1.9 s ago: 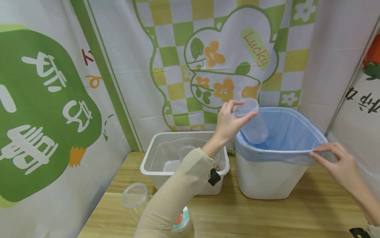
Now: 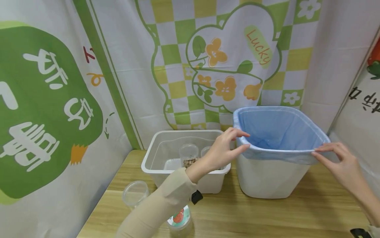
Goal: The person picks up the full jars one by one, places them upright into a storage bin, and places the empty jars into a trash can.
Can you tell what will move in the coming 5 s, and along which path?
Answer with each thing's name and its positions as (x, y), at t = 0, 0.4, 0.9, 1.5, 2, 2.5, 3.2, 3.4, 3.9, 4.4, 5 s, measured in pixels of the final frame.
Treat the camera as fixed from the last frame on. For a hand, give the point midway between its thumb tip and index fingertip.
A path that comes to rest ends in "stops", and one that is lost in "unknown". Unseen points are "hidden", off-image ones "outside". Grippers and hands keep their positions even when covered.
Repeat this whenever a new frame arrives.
left hand: (242, 141) (230, 154) (215, 173) (198, 189) (186, 200) (180, 207) (176, 214) (176, 215) (176, 216) (176, 218) (179, 216)

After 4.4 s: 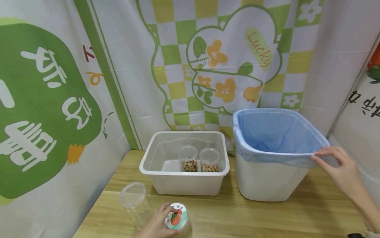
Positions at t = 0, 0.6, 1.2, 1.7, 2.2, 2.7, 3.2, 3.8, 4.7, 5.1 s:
empty clear jar with fruit-label lid: (179, 221) (181, 221) (184, 219) (186, 211) (188, 200) (193, 187) (199, 171) (207, 153) (225, 127) (238, 121)
left hand: (174, 220) (177, 218) (180, 214) (181, 206) (182, 194) (187, 182) (192, 167) (197, 148) (216, 122) (229, 116)

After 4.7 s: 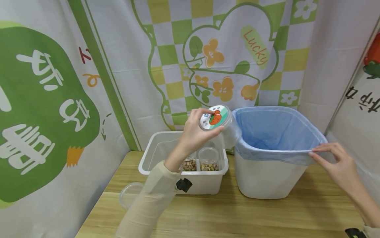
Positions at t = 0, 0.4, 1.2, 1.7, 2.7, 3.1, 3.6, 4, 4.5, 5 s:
empty clear jar with fruit-label lid: (222, 126) (235, 119) (255, 121) (264, 135) hidden hidden hidden hidden hidden hidden
left hand: (213, 121) (226, 115) (248, 114) (254, 113) (236, 136) (227, 147) (212, 156) (198, 163) (176, 174) (148, 185)

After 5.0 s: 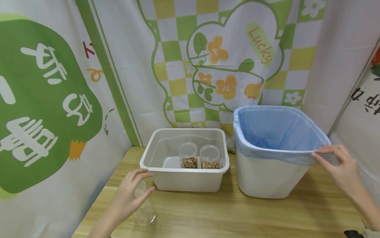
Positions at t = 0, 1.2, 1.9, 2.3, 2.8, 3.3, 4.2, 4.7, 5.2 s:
tall empty clear plastic jar: (141, 203) (141, 203) (141, 203) (139, 202) (142, 199) (147, 192) (162, 171) (173, 158) (190, 140)
left hand: (150, 181) (134, 190) (133, 191) (134, 190) (133, 187) (134, 180) (146, 156) (161, 139) (175, 119)

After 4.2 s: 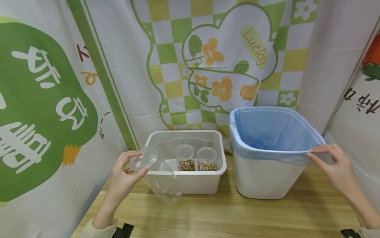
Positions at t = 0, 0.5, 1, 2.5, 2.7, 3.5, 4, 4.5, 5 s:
tall empty clear plastic jar: (157, 175) (169, 161) (186, 143) (229, 101) (237, 104) (253, 117) (255, 125) (256, 144) (256, 144)
left hand: (142, 160) (157, 142) (171, 121) (209, 82) (219, 84) (245, 98) (252, 109) (249, 117) (238, 126)

